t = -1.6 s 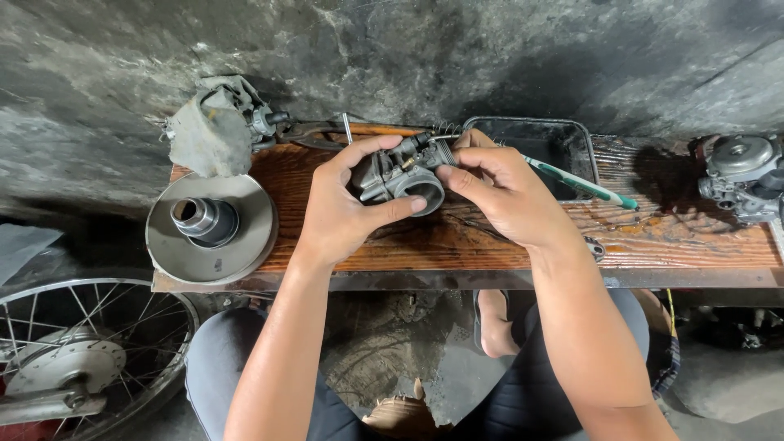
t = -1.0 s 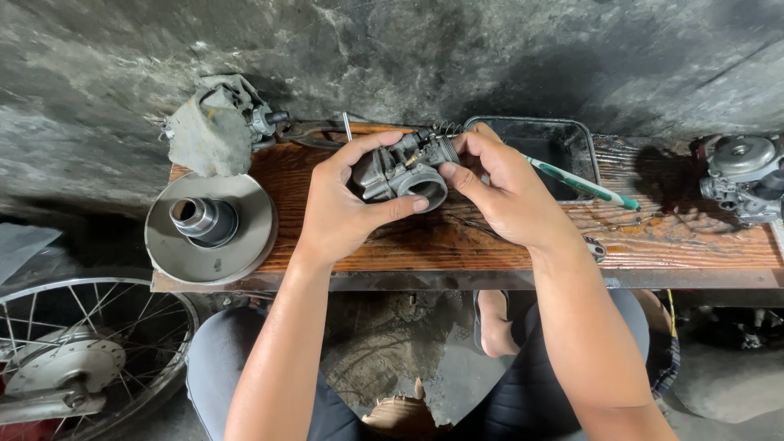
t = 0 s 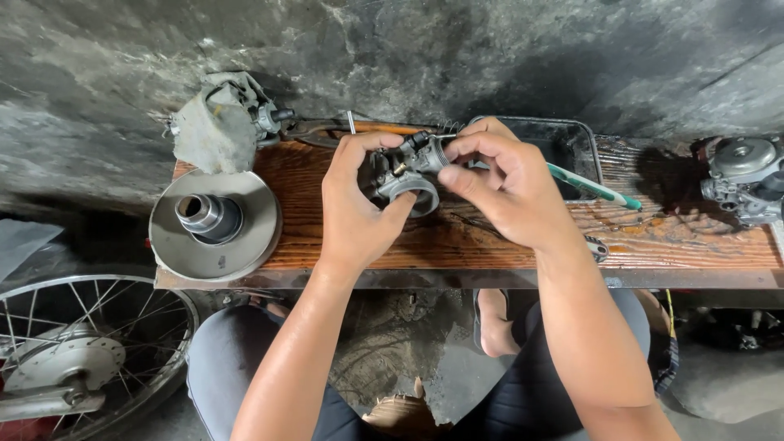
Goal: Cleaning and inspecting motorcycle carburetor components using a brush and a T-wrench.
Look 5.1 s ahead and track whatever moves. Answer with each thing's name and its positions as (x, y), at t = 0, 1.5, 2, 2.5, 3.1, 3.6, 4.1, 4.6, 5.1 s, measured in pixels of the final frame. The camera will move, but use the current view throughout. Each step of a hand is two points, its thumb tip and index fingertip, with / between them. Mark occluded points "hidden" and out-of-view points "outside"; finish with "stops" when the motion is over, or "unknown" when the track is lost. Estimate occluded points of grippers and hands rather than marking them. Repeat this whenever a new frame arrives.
grey metal carburetor body: (404, 172) (398, 173) (390, 166) (381, 153) (415, 159) (416, 160) (413, 153) (415, 162) (422, 170)
cylindrical throttle slide with needle: hidden hidden (462, 147) (529, 143) (504, 169) hidden hidden hidden hidden
small carburetor adjusting screw: hidden hidden hidden hidden hidden hidden (447, 162) (446, 167) (452, 179)
left hand: (405, 189)/(401, 141) (411, 182)/(392, 149) (392, 166)/(370, 136) (365, 162)/(349, 130) (394, 155)/(380, 138) (378, 143)/(386, 139) (404, 172)/(377, 128) (413, 210)/(389, 120) (420, 232)/(405, 127)
right hand: (443, 170)/(448, 163) (445, 161)/(466, 138) (464, 145)/(489, 137) (545, 137)/(537, 122) (524, 164)/(523, 144) (480, 160)/(469, 162) (444, 182)/(443, 190) (448, 186)/(444, 194) (459, 193)/(457, 190)

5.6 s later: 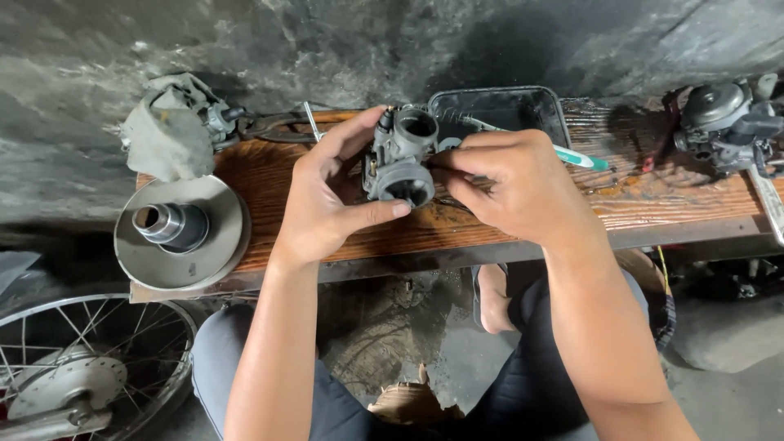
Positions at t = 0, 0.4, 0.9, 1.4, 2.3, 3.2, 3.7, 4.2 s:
grey metal carburetor body: (402, 157) (396, 154) (411, 157) (408, 150) (420, 136) (431, 138) (411, 130) (393, 131)
small carburetor adjusting screw: (430, 164) (427, 161) (441, 164) (440, 159) (449, 143) (446, 140) (444, 138) (432, 138)
left hand: (405, 217)/(381, 115) (397, 219)/(375, 111) (413, 222)/(391, 113) (409, 221)/(383, 103) (423, 196)/(399, 96) (436, 189)/(413, 114) (410, 191)/(385, 84) (387, 166)/(372, 93)
right hand: (452, 180)/(446, 171) (440, 179)/(437, 163) (460, 179)/(448, 169) (452, 175)/(452, 163) (463, 159)/(457, 146) (475, 134)/(477, 145) (446, 146)/(447, 150) (439, 152)/(446, 138)

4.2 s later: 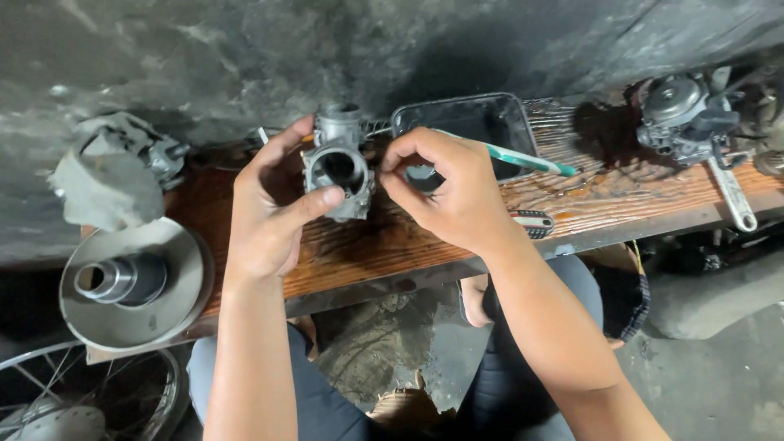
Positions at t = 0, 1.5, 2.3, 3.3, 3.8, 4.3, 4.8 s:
grey metal carburetor body: (338, 162) (354, 168) (349, 167) (346, 168) stops
left hand: (336, 200)/(312, 124) (369, 215)/(323, 134) (360, 218)/(318, 130) (358, 219)/(315, 131) stops

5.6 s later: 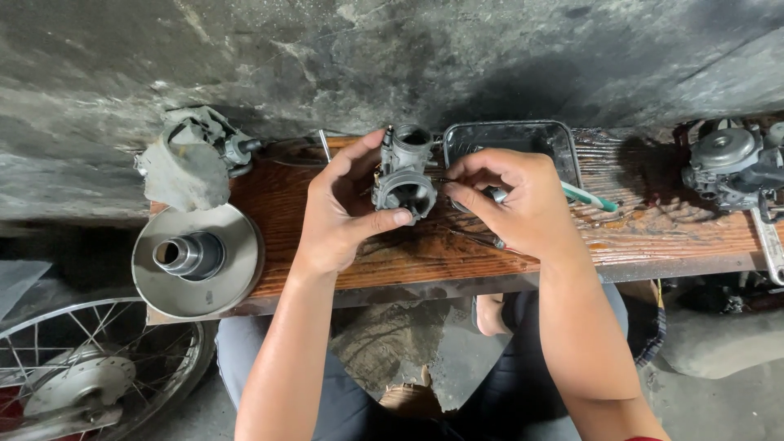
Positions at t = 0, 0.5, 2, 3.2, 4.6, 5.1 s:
grey metal carburetor body: (404, 173) (390, 165) (368, 168) (285, 139) (367, 148) (383, 146)
steel T-handle wrench: (325, 146) (325, 146) hidden hidden (552, 126) (542, 131)
left hand: (411, 221)/(381, 134) (395, 205)/(364, 127) (293, 148)/(385, 143) (248, 176)/(255, 109) (356, 182)/(343, 121) (370, 177)/(361, 120)
right hand: (445, 188)/(450, 179) (456, 178)/(458, 172) (439, 193)/(433, 171) (384, 160)/(382, 164) (627, 110)/(621, 93) (627, 118)/(619, 96)

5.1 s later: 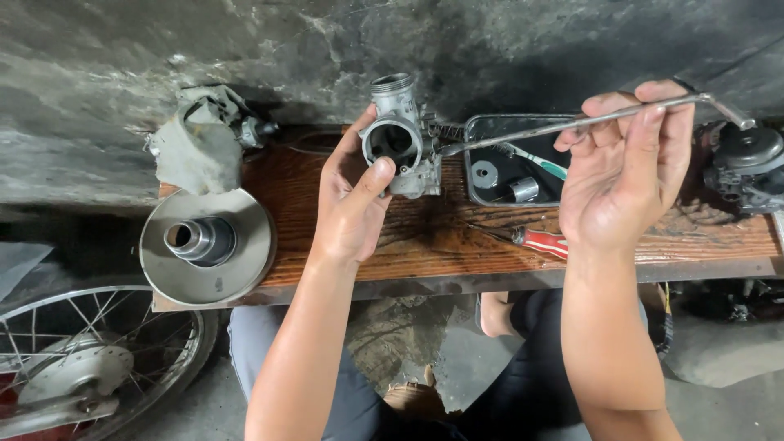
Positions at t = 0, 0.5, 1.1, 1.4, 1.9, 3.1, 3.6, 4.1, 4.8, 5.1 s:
grey metal carburetor body: (401, 138) (388, 138) (381, 135) (377, 133) (389, 135) stops
steel T-handle wrench: (576, 124) (564, 131) (555, 131) (555, 134) (584, 137) (574, 127) (579, 130) (574, 134) (578, 139) (578, 142)
left hand: (388, 169)/(378, 112) (376, 166)/(366, 111) (367, 162)/(363, 108) (364, 161)/(358, 105) (379, 161)/(366, 109) (381, 162)/(377, 112) (373, 158)/(388, 134) (376, 159)/(387, 134) (387, 166)/(374, 111) (387, 167)/(373, 111)
right hand: (657, 115)/(649, 93) (625, 128)/(615, 109) (607, 130)/(605, 113) (603, 137)/(606, 112) (606, 144)/(607, 126) (620, 128)/(623, 112) (620, 127)/(624, 117) (617, 136)/(624, 117) (605, 142)/(609, 131) (600, 143)/(606, 138)

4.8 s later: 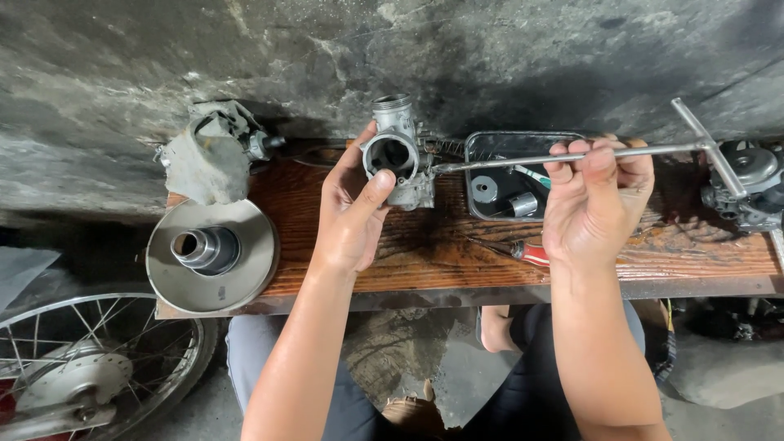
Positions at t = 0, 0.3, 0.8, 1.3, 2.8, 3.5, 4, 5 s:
grey metal carburetor body: (397, 153) (396, 152) (385, 146) (366, 145) (336, 156) (339, 162) (339, 159) (325, 156)
steel T-handle wrench: (573, 157) (573, 160) (586, 146) (565, 192) (480, 202) (476, 208) (466, 210) (476, 218)
left hand: (389, 180)/(378, 127) (389, 181)/(377, 127) (368, 165)/(379, 135) (346, 161)/(359, 139) (307, 166)/(324, 136) (313, 169)/(328, 140) (321, 168)/(323, 137) (310, 181)/(306, 118)
right hand: (599, 161)/(604, 150) (595, 161)/(600, 156) (615, 149)/(613, 145) (725, 307)/(567, 205) (501, 219)/(497, 200) (497, 225)/(496, 205) (495, 220)/(484, 207) (509, 231)/(488, 226)

